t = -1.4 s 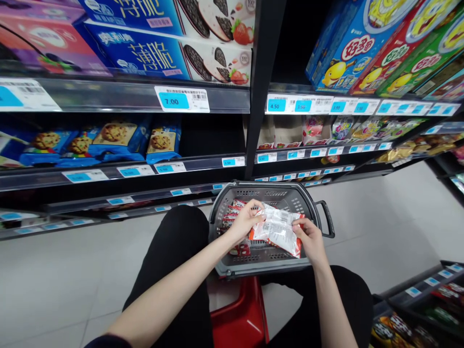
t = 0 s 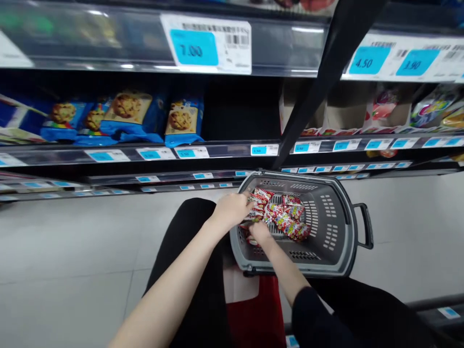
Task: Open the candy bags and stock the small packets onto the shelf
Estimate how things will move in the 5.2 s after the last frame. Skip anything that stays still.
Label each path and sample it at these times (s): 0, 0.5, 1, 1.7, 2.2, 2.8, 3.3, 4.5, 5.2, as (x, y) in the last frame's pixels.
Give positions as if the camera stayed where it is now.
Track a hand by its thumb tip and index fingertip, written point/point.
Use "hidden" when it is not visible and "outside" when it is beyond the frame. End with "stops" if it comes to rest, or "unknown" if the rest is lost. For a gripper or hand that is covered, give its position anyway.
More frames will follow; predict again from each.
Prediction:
red and white cola candy packet: (277, 233) (258, 237) (258, 237) (258, 237) hidden hidden hidden hidden hidden
red and white cola candy packet: hidden hidden (294, 218) (295, 225) (337, 285) (340, 300) (337, 300) (339, 283) (262, 237)
left hand: (254, 202)/(249, 199) (261, 209)/(255, 201) (264, 208)/(261, 200) (274, 238)/(281, 206) (311, 266)/(294, 202) (304, 254)/(306, 247) (305, 251)/(302, 255) (305, 251)/(287, 258) (259, 222)/(257, 214)

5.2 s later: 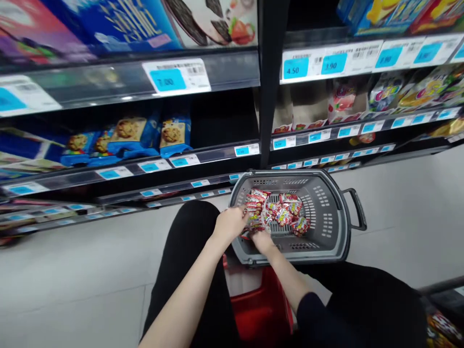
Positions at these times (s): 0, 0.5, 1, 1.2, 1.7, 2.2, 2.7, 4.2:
red and white cola candy packet: (254, 228) (264, 218) (264, 218) hidden hidden hidden hidden hidden
left hand: (249, 213)/(248, 208) (257, 219)/(257, 211) (260, 217)/(261, 209) (263, 219)/(263, 211) (291, 235)/(281, 191) (288, 224)/(287, 204) (286, 224)/(289, 219) (285, 216)/(273, 229)
right hand: (252, 238)/(250, 237) (297, 226)/(298, 222) (300, 226)/(300, 226) (306, 219)/(305, 222) (314, 225)/(313, 209) (305, 239)/(309, 218) (315, 231)/(311, 230) (328, 229)/(327, 234)

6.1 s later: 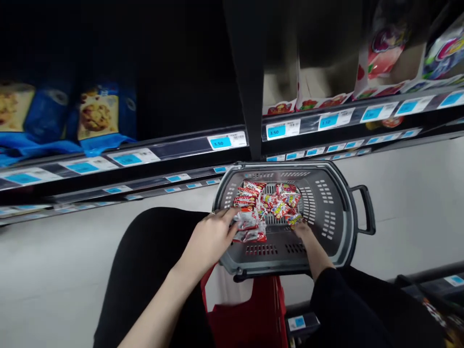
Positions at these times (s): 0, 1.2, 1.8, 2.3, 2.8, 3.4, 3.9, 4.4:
red and white cola candy packet: (294, 219) (286, 252) (292, 267) (290, 264) (296, 272) (296, 282) (298, 248) (253, 201)
left hand: (237, 221)/(240, 211) (272, 264)/(271, 217) (275, 258)/(280, 253) (275, 254)/(276, 255) (278, 254)/(279, 253) (274, 258)/(270, 245) (266, 239)/(263, 249) (205, 211)/(205, 197)
right hand: (291, 223)/(293, 219) (302, 259)/(305, 235) (313, 273)/(315, 245) (315, 256)/(311, 256) (327, 259)/(326, 266) (329, 269)/(331, 263) (322, 251)/(318, 251) (263, 199)/(261, 199)

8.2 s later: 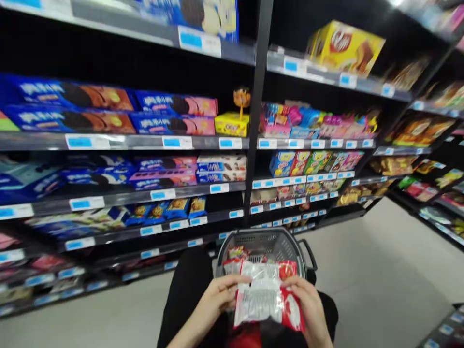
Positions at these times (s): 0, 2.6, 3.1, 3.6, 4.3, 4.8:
larger red and white candy bag: (264, 293) (248, 299) stops
red and white cola candy packet: hidden hidden (256, 275) (253, 295) stops

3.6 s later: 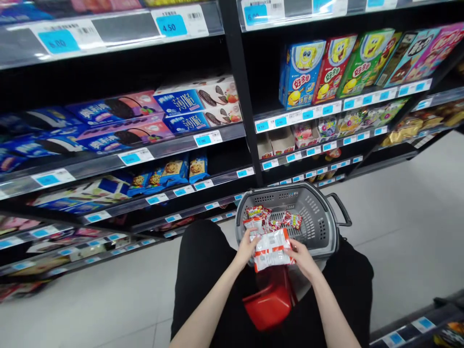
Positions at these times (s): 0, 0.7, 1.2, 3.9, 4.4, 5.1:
red and white cola candy packet: (273, 249) (272, 244) (273, 246) (261, 220) hidden hidden
red and white cola candy packet: (290, 220) (290, 220) (290, 220) (293, 221) (280, 220) (279, 238)
left hand: (261, 235)/(260, 230) (266, 242)/(267, 238) (264, 239)/(263, 236) (260, 256)/(261, 255) (272, 239)/(263, 217) (269, 235)/(264, 216)
right hand: (284, 251)/(281, 246) (286, 240)/(284, 242) (284, 242)/(285, 240) (296, 219)/(296, 220) (284, 212)/(280, 213) (285, 236)/(292, 220)

